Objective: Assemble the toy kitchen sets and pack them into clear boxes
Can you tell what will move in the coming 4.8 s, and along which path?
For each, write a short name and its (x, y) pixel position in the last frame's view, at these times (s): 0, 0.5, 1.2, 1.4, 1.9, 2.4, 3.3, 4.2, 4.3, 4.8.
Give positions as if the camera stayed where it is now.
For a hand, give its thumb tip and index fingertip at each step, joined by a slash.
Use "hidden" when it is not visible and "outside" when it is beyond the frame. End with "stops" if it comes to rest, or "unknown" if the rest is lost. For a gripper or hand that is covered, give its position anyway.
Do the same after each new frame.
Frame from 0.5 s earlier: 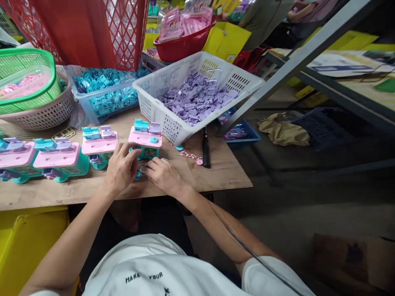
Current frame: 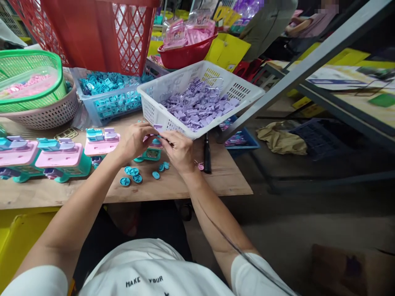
pink and teal toy kitchen set: (150, 148) (150, 147) (149, 137) (148, 141) (145, 142) stops
left hand: (155, 135)/(158, 136) (154, 135)/(157, 136) (151, 143)/(156, 142) (150, 151)/(159, 146) (145, 158)/(149, 153) (110, 168)/(114, 165) (103, 153)/(109, 143) (111, 172)/(116, 163) (116, 173)/(119, 164) (104, 135)/(102, 141)
right hand: (159, 137)/(154, 133) (159, 135)/(155, 133) (161, 143)/(153, 139) (166, 155)/(164, 145) (150, 159)/(146, 155) (120, 167)/(116, 166) (110, 144)/(108, 147) (129, 175)/(130, 174) (129, 170)/(129, 172) (109, 151)/(104, 145)

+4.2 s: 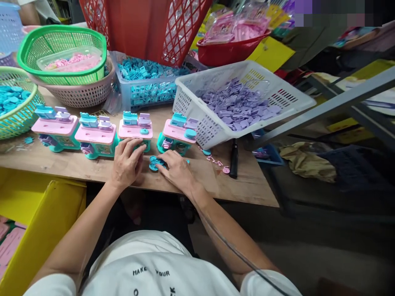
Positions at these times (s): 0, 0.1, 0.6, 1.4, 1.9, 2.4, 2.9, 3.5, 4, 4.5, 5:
left hand: (141, 157)/(148, 148) (146, 158)/(152, 149) (149, 117)/(141, 124) (140, 129)/(145, 127) (140, 130)/(147, 129) (139, 130)/(148, 125) (143, 136)/(150, 130) (166, 168)/(162, 162) (164, 153)/(164, 152) (155, 142)/(155, 153) (100, 149)/(108, 158)
right hand: (155, 164)/(155, 163) (157, 159)/(155, 161) (147, 134)/(142, 128) (150, 128)/(145, 128) (152, 129)/(145, 129) (151, 127)/(146, 129) (152, 131)/(143, 130) (175, 167)/(174, 165) (173, 161)/(169, 158) (162, 158)/(158, 156) (103, 152)/(101, 140)

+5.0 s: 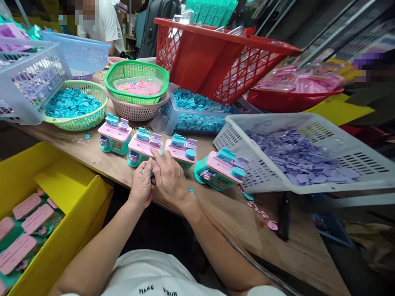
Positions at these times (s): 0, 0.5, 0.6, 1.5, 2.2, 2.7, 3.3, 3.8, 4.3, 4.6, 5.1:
large blue disc: hidden (140, 169) (140, 169) (143, 156) (134, 155) (152, 153) (153, 148) (153, 148) (154, 152) (152, 149) (152, 149)
left hand: (157, 158)/(153, 166) (157, 165)/(151, 169) (157, 164)/(152, 169) (155, 148)/(152, 154) (136, 151)/(136, 147) (154, 140)/(160, 146) (147, 139)/(151, 145) (149, 143)/(154, 144) (150, 150)/(153, 150) (146, 159)/(152, 150) (148, 156)/(149, 163)
right hand: (153, 160)/(150, 149) (152, 170)/(147, 151) (154, 168)/(149, 147) (158, 152)/(155, 153) (152, 149)/(152, 150) (155, 158)/(147, 149) (159, 147)/(155, 144) (157, 148)/(154, 144) (161, 151)/(152, 148) (172, 148)/(166, 138) (152, 163)/(146, 147)

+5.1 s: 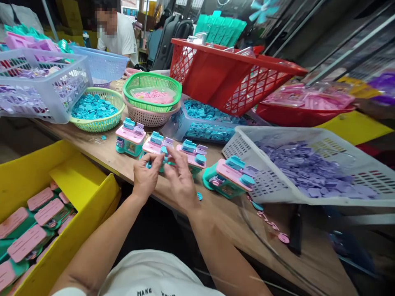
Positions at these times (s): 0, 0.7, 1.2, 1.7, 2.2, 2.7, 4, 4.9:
large blue disc: (148, 165) (131, 156) (122, 152) (128, 143) (135, 133) (136, 133) (136, 138) (132, 134)
left hand: (165, 155)/(163, 163) (119, 135)/(126, 138) (113, 140)/(125, 139) (110, 136)/(126, 139) (141, 132)/(138, 130) (134, 134)/(137, 133) (132, 137)/(136, 137) (126, 110)/(132, 112)
right hand: (168, 162)/(162, 148) (137, 136)/(136, 137) (139, 136)/(138, 139) (125, 152)/(118, 152) (135, 139)/(130, 136) (134, 131)/(135, 133) (138, 137)/(138, 139) (158, 100)/(154, 105)

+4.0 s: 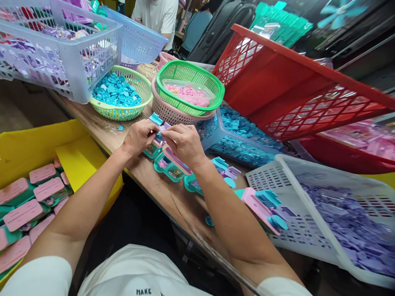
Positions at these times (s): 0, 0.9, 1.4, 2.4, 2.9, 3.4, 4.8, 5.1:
large blue disc: (159, 135) (169, 122) stops
left hand: (154, 133)/(159, 134) (157, 99)/(163, 103) (178, 87)/(177, 84) (199, 70)/(198, 69) (184, 64)/(192, 65) (189, 69)/(196, 69) (185, 62)/(188, 62) (188, 63)/(191, 64)
right hand: (162, 135)/(160, 137) (197, 95)/(190, 101) (192, 103)/(190, 97) (200, 95)/(197, 95) (195, 94)/(198, 98) (188, 107)/(187, 104) (194, 73)/(189, 71) (188, 83)/(185, 81)

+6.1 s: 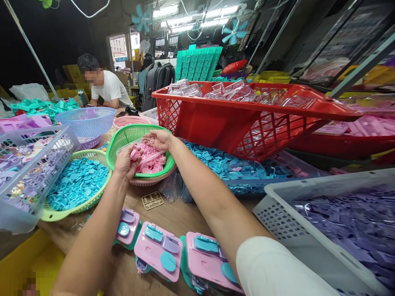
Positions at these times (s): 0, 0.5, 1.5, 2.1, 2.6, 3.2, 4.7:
pink toy bowls: (135, 154) (199, 249) outside outside outside outside outside
small pink toy utensils: (147, 140) (216, 219) outside outside outside hidden outside
left hand: (134, 145)/(136, 146) (203, 246)/(207, 238) outside outside outside outside outside
right hand: (151, 133)/(145, 137) (220, 235)/(256, 266) outside outside outside outside outside

